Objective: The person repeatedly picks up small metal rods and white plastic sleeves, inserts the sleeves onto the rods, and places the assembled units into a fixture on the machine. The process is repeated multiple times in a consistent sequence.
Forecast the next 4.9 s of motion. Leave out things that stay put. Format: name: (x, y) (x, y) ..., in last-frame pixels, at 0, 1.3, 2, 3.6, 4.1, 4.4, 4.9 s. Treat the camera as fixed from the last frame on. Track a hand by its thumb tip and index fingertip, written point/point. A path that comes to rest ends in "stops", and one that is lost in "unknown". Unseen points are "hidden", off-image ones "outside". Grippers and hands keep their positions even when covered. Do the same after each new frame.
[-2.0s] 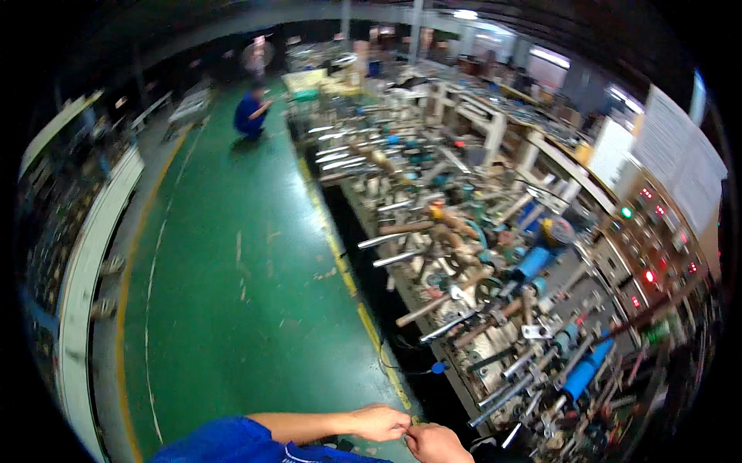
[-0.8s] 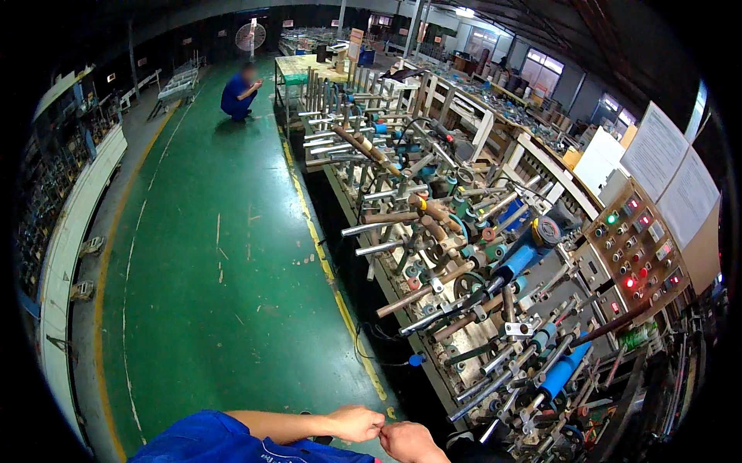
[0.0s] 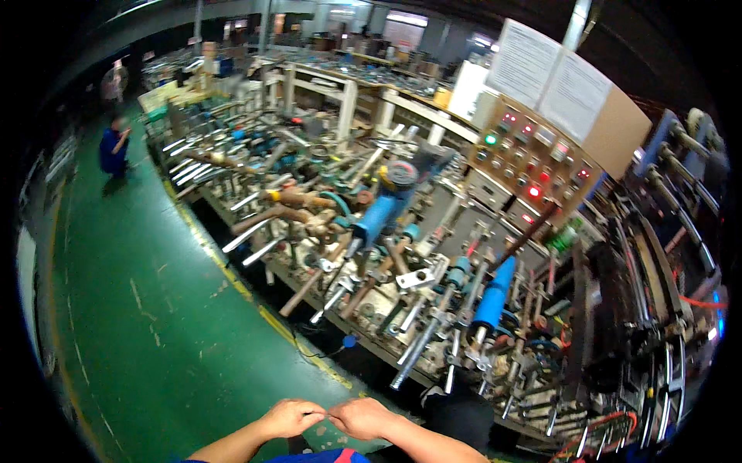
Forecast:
small white plastic strip: hidden (318, 414) hidden (335, 396) (322, 403) (325, 411) (336, 415)
left hand: (323, 417)/(324, 412) (317, 394)/(311, 414) (347, 372)/(341, 392) (340, 401)/(341, 399) (319, 402)/(317, 403) (323, 409)/(319, 416) (325, 401)/(325, 419)
right hand: (333, 421)/(337, 419) (324, 415)/(320, 431) (401, 412)/(402, 432) (339, 395)/(327, 389) (324, 410)/(330, 416) (326, 417)/(332, 423) (344, 417)/(344, 427)

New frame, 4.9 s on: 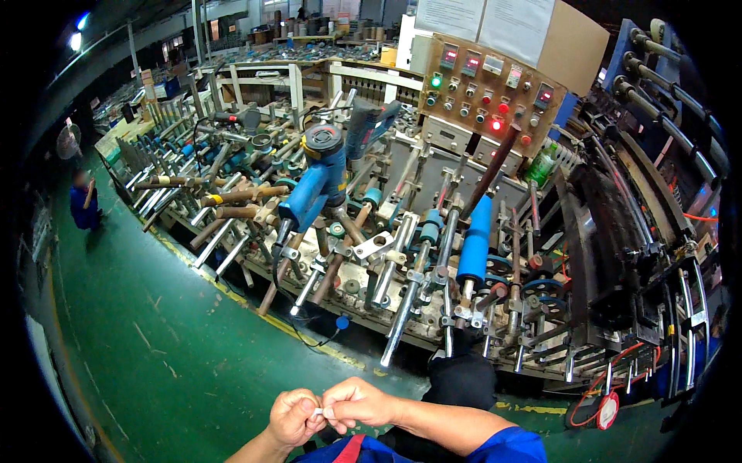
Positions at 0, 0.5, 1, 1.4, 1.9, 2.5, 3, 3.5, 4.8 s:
small white plastic strip: (319, 411) hidden hidden hidden (310, 367) (330, 385) (321, 390) (324, 399) (332, 408)
left hand: (303, 399)/(311, 416) (315, 377)/(314, 388) (308, 362)/(310, 369) (307, 359)/(310, 365) (305, 367)/(316, 371) (328, 386)/(335, 380) (319, 387)/(323, 388) (322, 393)/(325, 407) (333, 400)/(339, 418)
right hand: (325, 413)/(329, 422) (386, 402)/(389, 420) (329, 437)/(327, 435) (329, 429)/(324, 425) (333, 421)/(326, 407) (326, 393)/(334, 402) (325, 394)/(333, 406) (321, 405)/(335, 416) (330, 417)/(343, 430)

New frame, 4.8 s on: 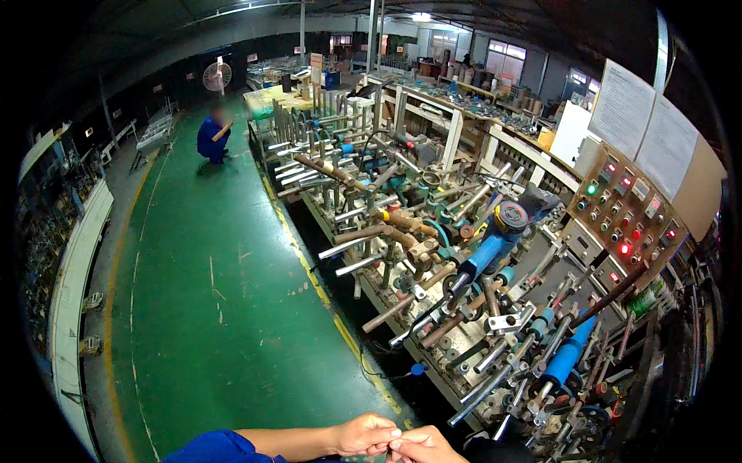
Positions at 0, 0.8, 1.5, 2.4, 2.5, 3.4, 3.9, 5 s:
small white plastic strip: (395, 436) (413, 436) (413, 404) (403, 407) (395, 412) (386, 416) (381, 418) (403, 402)
left hand: (398, 430)/(390, 447) (409, 433)/(400, 447) (410, 400)/(403, 421) (398, 400)/(401, 413) (392, 404)/(395, 416) (389, 391)/(389, 380) (378, 396)/(390, 399) (400, 405)/(401, 410)
right hand: (393, 444)/(393, 459) (414, 438)/(418, 454) (447, 431)/(434, 450) (397, 441)/(396, 449) (396, 439)/(396, 443) (383, 428)/(393, 427) (389, 426)/(397, 415) (408, 401)/(409, 405)

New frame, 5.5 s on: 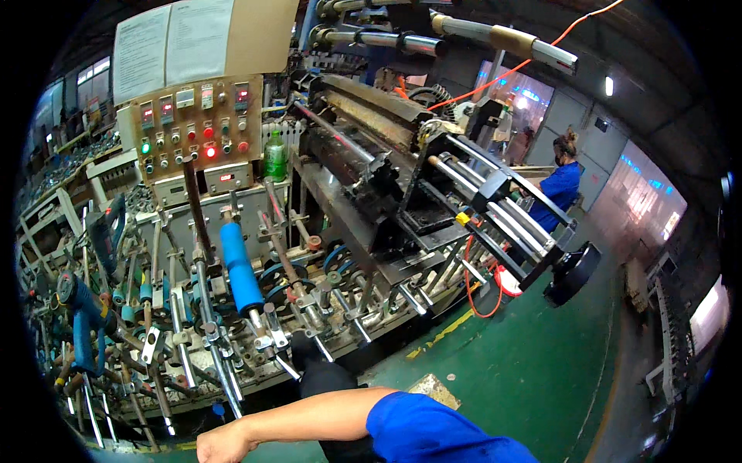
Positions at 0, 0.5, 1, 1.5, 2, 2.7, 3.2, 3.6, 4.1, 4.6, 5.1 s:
small white plastic strip: outside outside outside outside outside outside outside outside (214, 456) outside outside
left hand: outside/(222, 459) outside outside outside outside outside outside outside (200, 458)/outside outside outside
right hand: outside outside outside outside outside outside outside outside (208, 458)/outside outside outside

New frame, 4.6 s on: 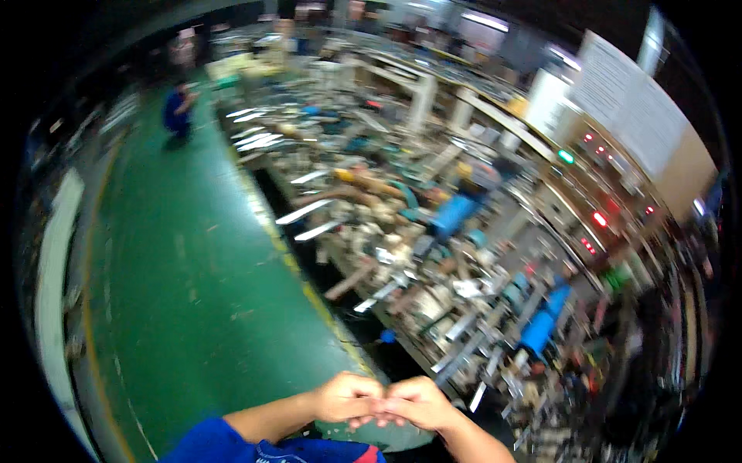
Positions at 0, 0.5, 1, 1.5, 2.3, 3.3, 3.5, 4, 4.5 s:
small white plastic strip: (381, 406) (361, 399) (363, 385) (369, 384) (354, 393) (362, 416) (364, 414) (367, 417) (375, 422)
left hand: (383, 405)/(373, 415) (366, 394)/(352, 406) (358, 364)/(350, 390) (369, 378)/(364, 391) (356, 387)/(343, 396) (362, 411)/(336, 418) (370, 408)/(344, 415) (369, 406)/(346, 412) (373, 421)/(350, 419)
right hand: (381, 404)/(381, 416) (368, 404)/(366, 417) (386, 391)/(382, 408) (374, 398)/(363, 401) (359, 407)/(367, 410) (361, 422)/(356, 434) (370, 418)/(366, 430) (379, 421)/(370, 433) (388, 421)/(384, 436)

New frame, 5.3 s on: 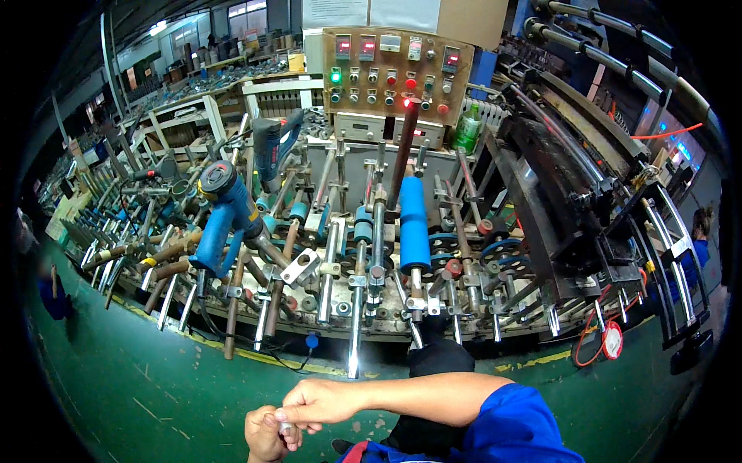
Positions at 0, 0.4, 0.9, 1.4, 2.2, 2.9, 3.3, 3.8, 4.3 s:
small white plastic strip: (285, 427) (287, 429) (287, 423) (287, 412) (280, 414) (283, 418) (286, 422) (295, 416) hidden
left hand: (268, 406)/(283, 428) (271, 414)/(292, 431) (276, 411)/(290, 429) (274, 411)/(293, 421) (270, 408)/(278, 422) (275, 413)/(283, 425) (278, 424)/(288, 436) (289, 424)/(293, 434) (143, 297)/(85, 200)
right hand: (278, 415)/(297, 430) (285, 426)/(299, 441) (287, 417)/(307, 433) (287, 411)/(303, 426) (281, 413)/(292, 428) (284, 418)/(298, 431) (294, 416)/(316, 416) (300, 411)/(319, 407) (288, 389)/(307, 386)

